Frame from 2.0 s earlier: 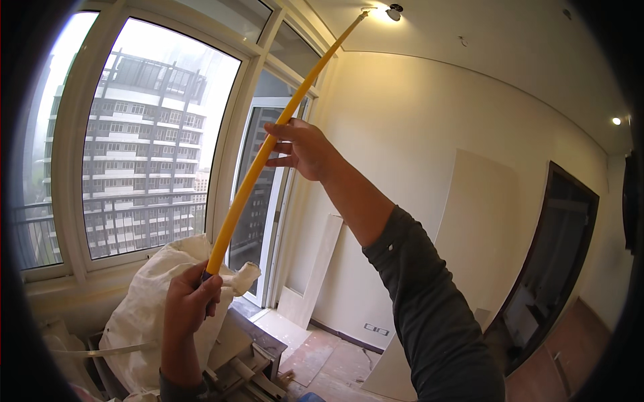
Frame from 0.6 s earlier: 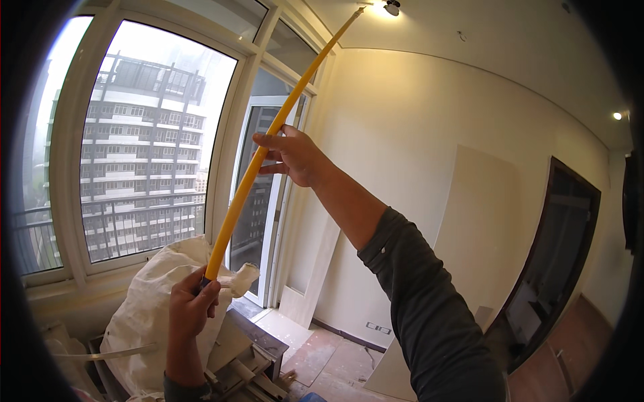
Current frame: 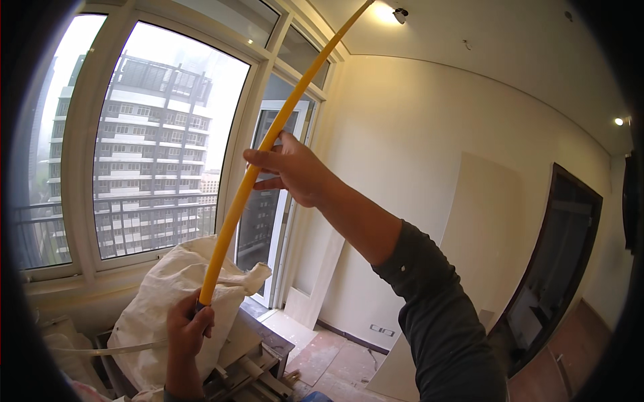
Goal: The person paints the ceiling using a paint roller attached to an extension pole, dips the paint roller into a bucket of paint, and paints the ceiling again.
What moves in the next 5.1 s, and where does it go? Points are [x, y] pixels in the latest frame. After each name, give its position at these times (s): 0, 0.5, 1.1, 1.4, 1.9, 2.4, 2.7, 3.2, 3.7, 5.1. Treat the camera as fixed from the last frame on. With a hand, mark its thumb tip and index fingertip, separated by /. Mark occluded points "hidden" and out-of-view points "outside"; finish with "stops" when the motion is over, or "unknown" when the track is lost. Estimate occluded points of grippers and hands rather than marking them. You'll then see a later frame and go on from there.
paint roller on yellow extension pole: [268, 142] [233, 137] [297, 133] [280, 135] [219, 124] [274, 109] [275, 117] [253, 140] [444, 235] outside
left hand: [209, 306]/[207, 286] [174, 353]/[171, 325] [231, 278]/[232, 262] [212, 302]/[212, 283] [157, 349]/[160, 325] [192, 280]/[197, 262] [202, 277]/[206, 261] [189, 367]/[189, 352] [238, 398]/[232, 396] [506, 389]/[511, 381]
right hand: [245, 147]/[259, 140] [195, 175]/[228, 143] [284, 116]/[291, 120] [252, 136]/[268, 133] [169, 176]/[206, 141] [250, 99]/[262, 107] [253, 105]/[269, 110] [225, 149]/[240, 144] [483, 178]/[477, 178] outside

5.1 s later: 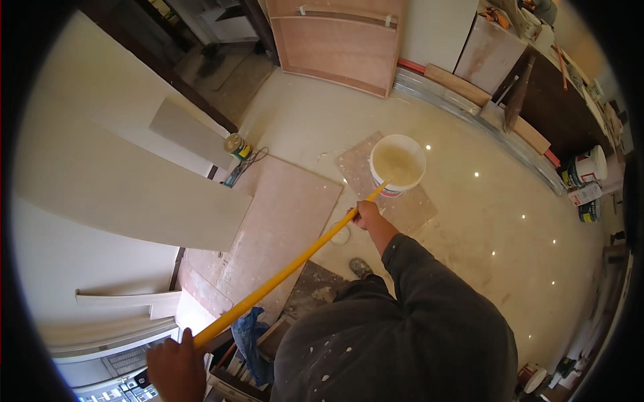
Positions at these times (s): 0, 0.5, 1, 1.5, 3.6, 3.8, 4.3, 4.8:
paint roller on yellow extension pole: [320, 244] [326, 222] [331, 228] [325, 257] [300, 327] [281, 339] [135, 400] hidden
left hand: [194, 351]/[181, 335] [170, 345]/[152, 323] [168, 367]/[154, 355] [193, 392]/[183, 388] outside outside outside outside
right hand: [357, 199]/[356, 202] [352, 195]/[349, 198] [347, 206]/[344, 209] [340, 227]/[338, 231] [331, 256]/[331, 256] [296, 276]/[294, 271] [94, 387]/[83, 368] unknown

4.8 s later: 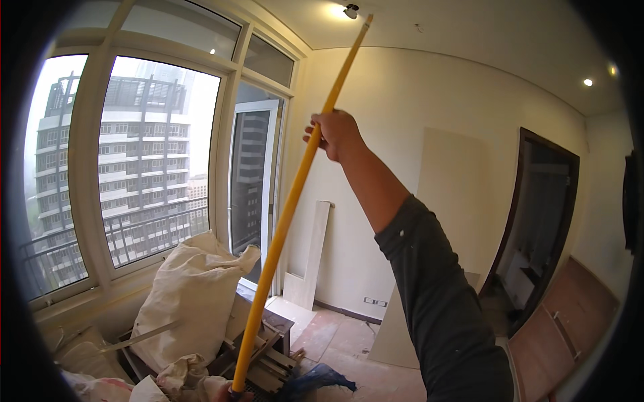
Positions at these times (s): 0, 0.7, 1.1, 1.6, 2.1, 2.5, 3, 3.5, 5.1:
paint roller on yellow extension pole: [310, 153] [277, 129] [304, 131] [312, 135] [274, 135] [235, 131] [245, 133] [264, 120] [262, 122]
left hand: [250, 393]/[244, 392] [245, 326]/[236, 319] [272, 276]/[263, 279] [285, 259]/[278, 263] [243, 330]/[238, 325] [211, 367]/[210, 356] [208, 299]/[206, 289] [221, 243]/[222, 240] [214, 260]/[213, 259]
right hand: [314, 116]/[317, 114] [282, 88]/[286, 92] [299, 106]/[303, 109] [303, 120]/[309, 122] [246, 156]/[268, 144] [198, 181]/[228, 152] [233, 120]/[248, 116] [258, 100]/[265, 101] [252, 104]/[262, 103]

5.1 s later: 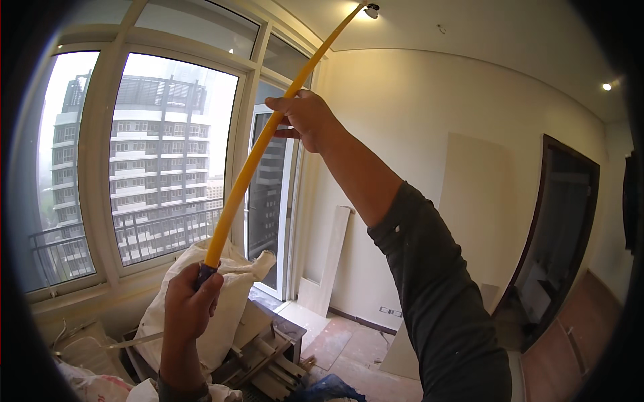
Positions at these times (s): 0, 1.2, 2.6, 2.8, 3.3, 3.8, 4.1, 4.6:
paint roller on yellow extension pole: [276, 120] [248, 144] [371, 140] [375, 139] [383, 138] [373, 146] [363, 149] [338, 142]
left hand: [217, 274]/[218, 271] [202, 368]/[200, 353] [347, 216]/[343, 224] [356, 206]/[351, 214] [367, 189]/[364, 196] [352, 212]/[350, 219] [336, 242]/[335, 246] [297, 287]/[298, 287]
right hand: [265, 100]/[277, 99] [214, 171]/[253, 128] [360, 128]/[359, 132] [365, 134]/[363, 138] [373, 133]/[371, 137] [362, 150]/[359, 152] [349, 169]/[346, 167] [312, 194]/[312, 181]

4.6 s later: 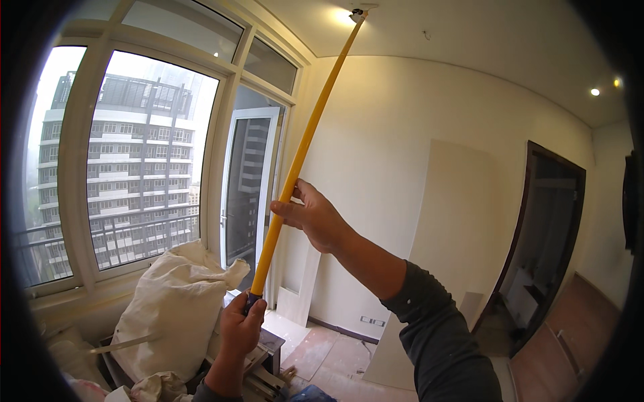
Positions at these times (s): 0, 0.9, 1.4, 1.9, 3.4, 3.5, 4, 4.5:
paint roller on yellow extension pole: [305, 144] [232, 136] [359, 282] outside outside outside outside outside
left hand: [262, 299]/[263, 298] [197, 396]/[196, 386] outside [185, 396]/[176, 388] [507, 364]/[515, 353] [502, 369]/[510, 359] [490, 380]/[498, 370] [443, 396]/[450, 383]
right hand: [273, 198]/[278, 186] [163, 324]/[205, 242] [390, 237]/[390, 227] [443, 400]/outside outside outside outside outside

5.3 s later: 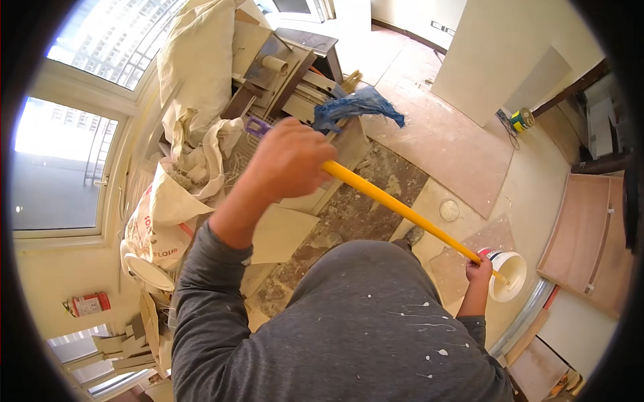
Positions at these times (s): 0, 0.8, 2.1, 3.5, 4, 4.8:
paint roller on yellow extension pole: [428, 226] [397, 183] outside hidden hidden hidden
left hand: [328, 175]/[330, 158] [237, 153]/[233, 153] [261, 150]/[240, 145] unknown
right hand: [481, 253]/[478, 250] [480, 193]/[475, 189] outside outside outside outside

